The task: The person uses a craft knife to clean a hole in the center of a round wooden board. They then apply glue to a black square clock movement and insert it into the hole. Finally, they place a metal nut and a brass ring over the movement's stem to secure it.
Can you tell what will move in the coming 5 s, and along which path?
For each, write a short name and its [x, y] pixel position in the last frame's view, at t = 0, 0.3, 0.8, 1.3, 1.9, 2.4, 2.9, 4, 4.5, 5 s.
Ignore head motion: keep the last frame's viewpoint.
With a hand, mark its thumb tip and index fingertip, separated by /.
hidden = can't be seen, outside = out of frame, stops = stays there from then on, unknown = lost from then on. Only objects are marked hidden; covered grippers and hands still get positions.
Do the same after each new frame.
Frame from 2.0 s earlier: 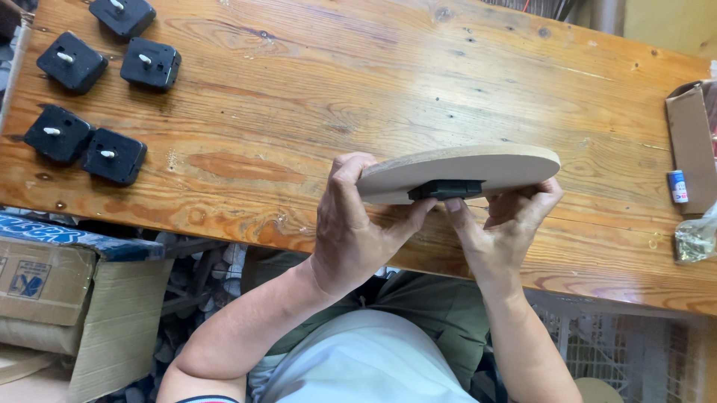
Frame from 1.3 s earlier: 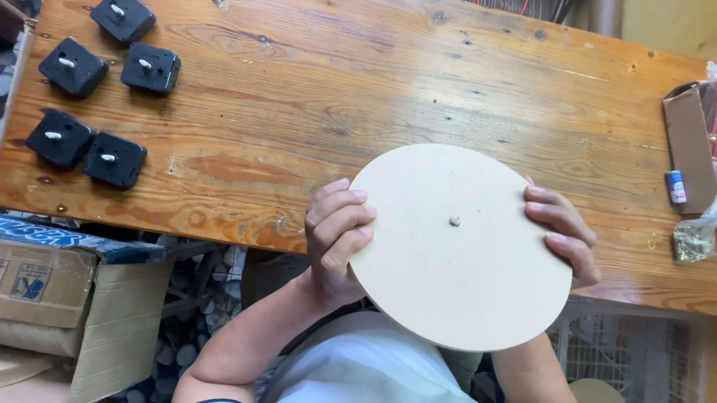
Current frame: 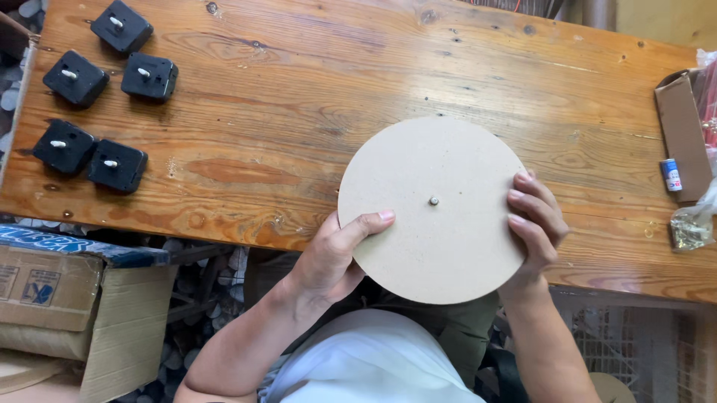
round wooden board: [434, 209] [415, 184] [414, 174] [443, 169] [433, 170] stops
left hand: [398, 210]/[402, 203] [390, 197]/[384, 198] [396, 182]/[384, 180] [414, 185]/[411, 174] [407, 161]/[391, 132] [421, 197]/[419, 161] [425, 198]/[419, 165] [430, 193]/[421, 169] [417, 182]/[423, 171] [422, 198]/[420, 173]
right hand: [508, 230]/[517, 225] [500, 216]/[484, 193] [459, 199]/[495, 156] [492, 170]/[485, 156] [470, 171]/[472, 160] [461, 169]/[463, 155] [470, 173]/[502, 150] [447, 179]/[442, 171] stops

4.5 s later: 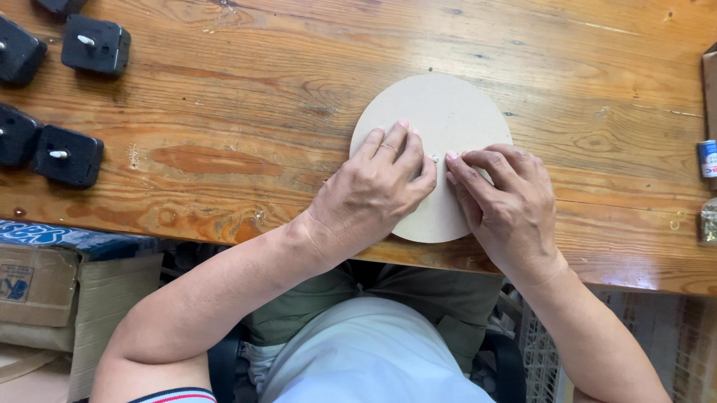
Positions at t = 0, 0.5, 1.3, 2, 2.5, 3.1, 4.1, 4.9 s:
left hand: [417, 172]/[424, 159] [422, 189]/[421, 161] [409, 182]/[427, 165] [418, 186]/[430, 163] [410, 195]/[430, 166] stops
right hand: [454, 168]/[449, 157] [455, 166]/[449, 157] [454, 168]/[448, 157] [450, 181]/[445, 158] [618, 208]/[628, 203] [672, 221]/[684, 229] [677, 224]/[686, 228] [676, 226]/[681, 227]

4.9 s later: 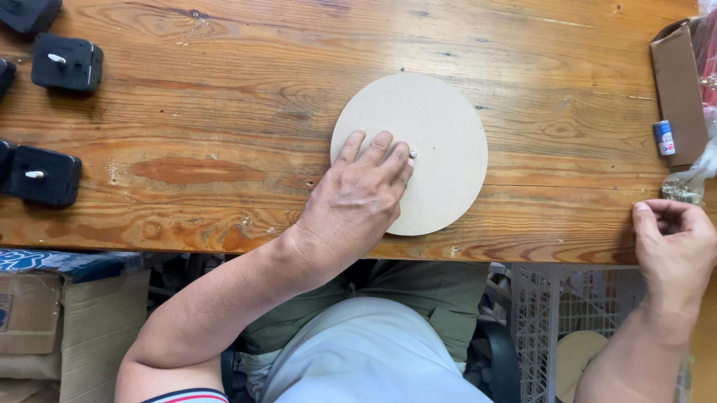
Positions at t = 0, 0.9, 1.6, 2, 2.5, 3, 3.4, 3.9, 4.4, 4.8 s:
brass ring washer: [642, 198] [642, 198] [643, 199] [616, 194] [579, 188] [417, 149] stops
right hand: [643, 203]/[649, 203] [637, 206]/[643, 205] [638, 210]/[642, 201] [637, 212]/[642, 209] [579, 195]/[587, 186] [426, 152]/[422, 146] [423, 155]/[417, 150] [425, 155]/[422, 149] [420, 156]/[418, 154] [424, 163]/[418, 160]

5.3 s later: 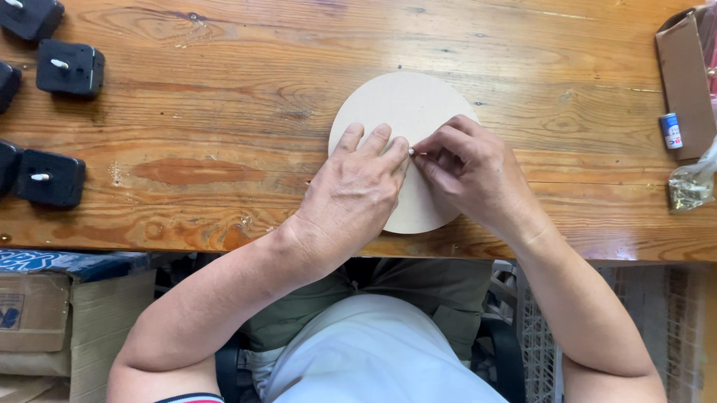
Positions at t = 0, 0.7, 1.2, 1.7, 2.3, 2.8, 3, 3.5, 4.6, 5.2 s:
brass ring washer: [411, 151] [425, 155] stops
small clear plastic bag of brass hardware: [692, 184] [692, 184] [692, 184] [705, 176] outside [712, 179] [715, 175] [716, 174] outside outside
left hand: [395, 178]/[403, 156] [396, 190]/[407, 163] [477, 180]/[494, 160] [645, 193]/[645, 165] outside [705, 144]/[689, 108] [698, 139]/[682, 131] [679, 133]/[663, 137] [683, 142]/[667, 145] [677, 142]/[660, 148]
right hand: [419, 159]/[416, 151] [440, 161]/[442, 155] [700, 193]/outside [682, 202]/outside [700, 217]/outside [699, 215]/outside outside outside outside outside

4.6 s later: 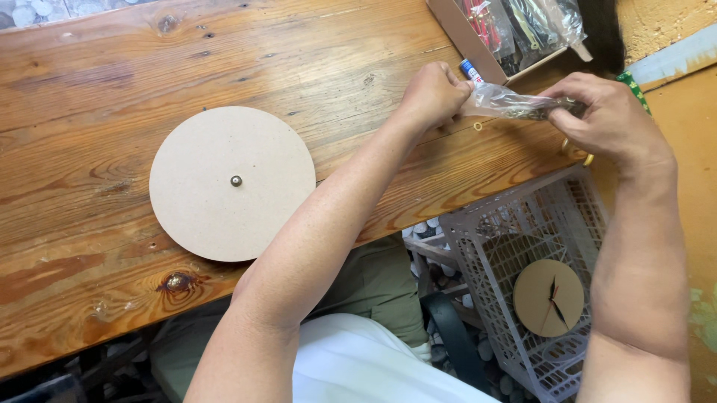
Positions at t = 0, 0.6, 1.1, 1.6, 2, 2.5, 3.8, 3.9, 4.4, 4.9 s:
small metal nut: hidden hidden hidden hidden hidden hidden hidden [458, 120] [353, 146] [236, 174]
left hand: [471, 83]/[460, 91] [471, 84]/[460, 94] [454, 97]/[465, 110] [439, 108]/[450, 111] [438, 105]/[448, 111] [433, 106]/[443, 109] [457, 94]/[442, 107] [454, 96]/[442, 107] [309, 122]/[302, 147] [190, 190]/[190, 194]
right hand: [550, 115]/[536, 105] [551, 114]/[541, 107] [567, 106]/[553, 101] [564, 101]/[544, 96] [565, 99]/[547, 83] [574, 99]/[568, 86] [515, 105]/[516, 93] [466, 119]/[468, 100] [307, 142]/[312, 129] [241, 176]/[237, 171]

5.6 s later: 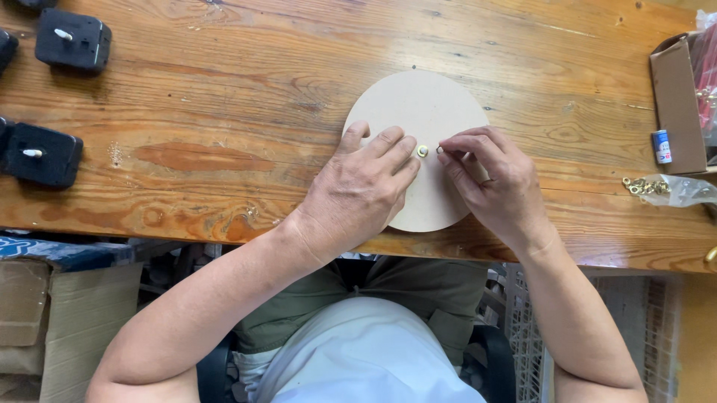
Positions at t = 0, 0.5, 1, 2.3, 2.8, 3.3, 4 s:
small metal nut: [440, 150] [433, 149] [424, 151] [419, 149] hidden hidden hidden
left hand: [403, 183]/[409, 165] [412, 194]/[415, 162] [410, 194]/[417, 159] [411, 190]/[419, 154] [411, 191]/[420, 146] [410, 188]/[415, 145] [416, 191]/[417, 144]
right hand: [441, 153]/[444, 145] [434, 150]/[435, 142] [428, 151]/[426, 144] [432, 158]/[432, 147] [424, 158]/[428, 151] [423, 158]/[429, 149] [429, 158]/[424, 149]

